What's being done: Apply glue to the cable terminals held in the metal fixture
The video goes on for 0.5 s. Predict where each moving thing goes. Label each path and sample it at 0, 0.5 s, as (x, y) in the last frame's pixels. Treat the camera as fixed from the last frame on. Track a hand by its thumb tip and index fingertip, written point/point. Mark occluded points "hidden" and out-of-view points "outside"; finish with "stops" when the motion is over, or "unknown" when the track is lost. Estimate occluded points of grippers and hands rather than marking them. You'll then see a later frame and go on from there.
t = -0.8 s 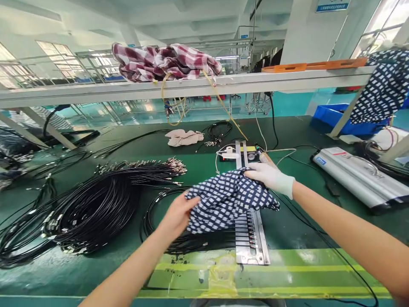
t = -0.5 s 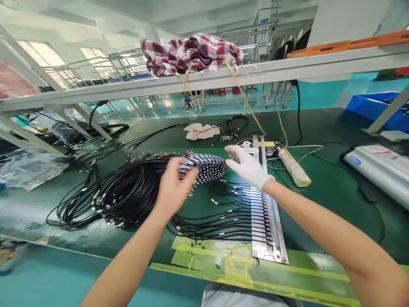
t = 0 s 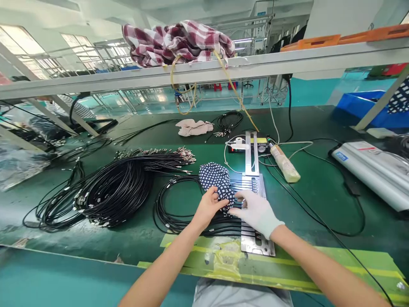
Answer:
left hand: (230, 200)/(221, 192) (221, 204)/(218, 195)
right hand: (232, 209)/(235, 197) (231, 200)/(230, 195)

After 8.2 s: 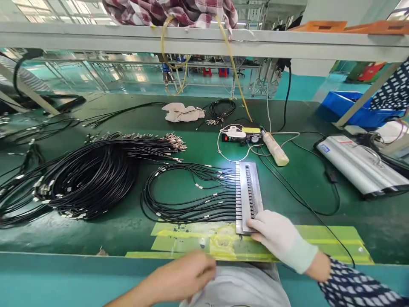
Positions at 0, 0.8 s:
left hand: (213, 277)/(204, 290) (239, 251)/(241, 220)
right hand: (255, 231)/(250, 225) (277, 214)/(261, 211)

